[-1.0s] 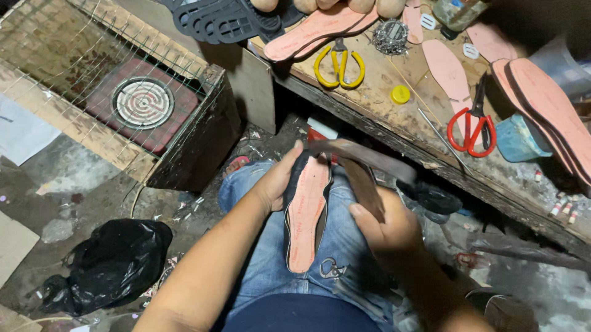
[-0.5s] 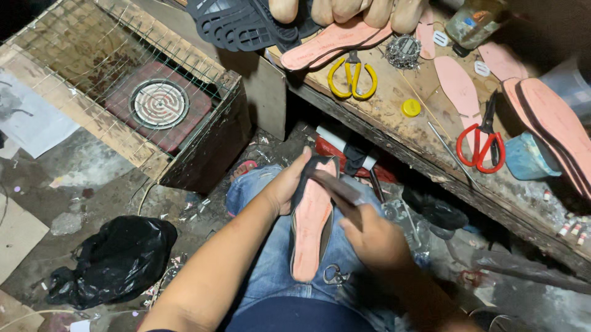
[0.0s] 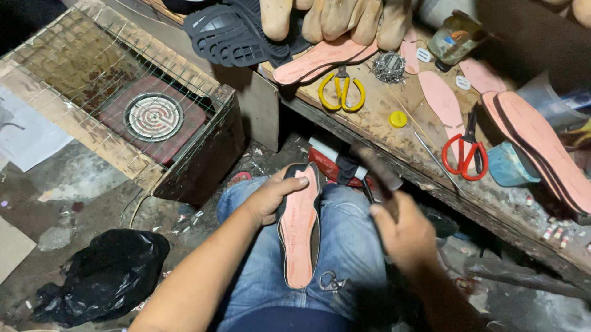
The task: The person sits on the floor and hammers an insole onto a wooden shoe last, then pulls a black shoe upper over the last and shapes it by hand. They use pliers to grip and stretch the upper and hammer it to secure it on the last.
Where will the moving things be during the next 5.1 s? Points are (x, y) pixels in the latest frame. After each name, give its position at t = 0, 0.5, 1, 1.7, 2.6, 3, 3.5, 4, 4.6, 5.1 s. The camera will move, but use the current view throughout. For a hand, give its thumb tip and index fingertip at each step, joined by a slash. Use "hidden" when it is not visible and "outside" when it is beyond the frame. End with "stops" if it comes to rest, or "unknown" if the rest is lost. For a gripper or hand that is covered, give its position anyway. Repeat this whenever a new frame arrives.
wooden-handled hammer: (382, 187) (432, 147) (434, 163) stops
wooden shoe last with black upper and pink insole: (299, 224) (256, 195) (253, 201) (285, 252) (288, 222) (288, 228) (276, 230) (256, 226) (272, 256) (275, 250)
metal pincer pliers with grey handles: (347, 297) (347, 297) (349, 301) (339, 315) (327, 234) (331, 252) (343, 252) (284, 241) (307, 311) (312, 296)
left hand: (309, 171)/(322, 168) (257, 180)/(258, 149) (269, 204)/(265, 175) (316, 289)/(315, 255) (297, 235)/(308, 197) (297, 238)/(297, 200) (318, 248)/(324, 209) (272, 241)/(265, 199) (284, 269)/(290, 237) (287, 266)/(285, 234)
right hand: (376, 211)/(393, 193) (427, 171)/(448, 149) (347, 307)/(358, 277) outside/(322, 296) (312, 241)/(303, 236) (324, 252)/(321, 215) (351, 257)/(366, 247) (284, 229)/(294, 221) (299, 317)/(303, 287) (314, 293)/(310, 251)

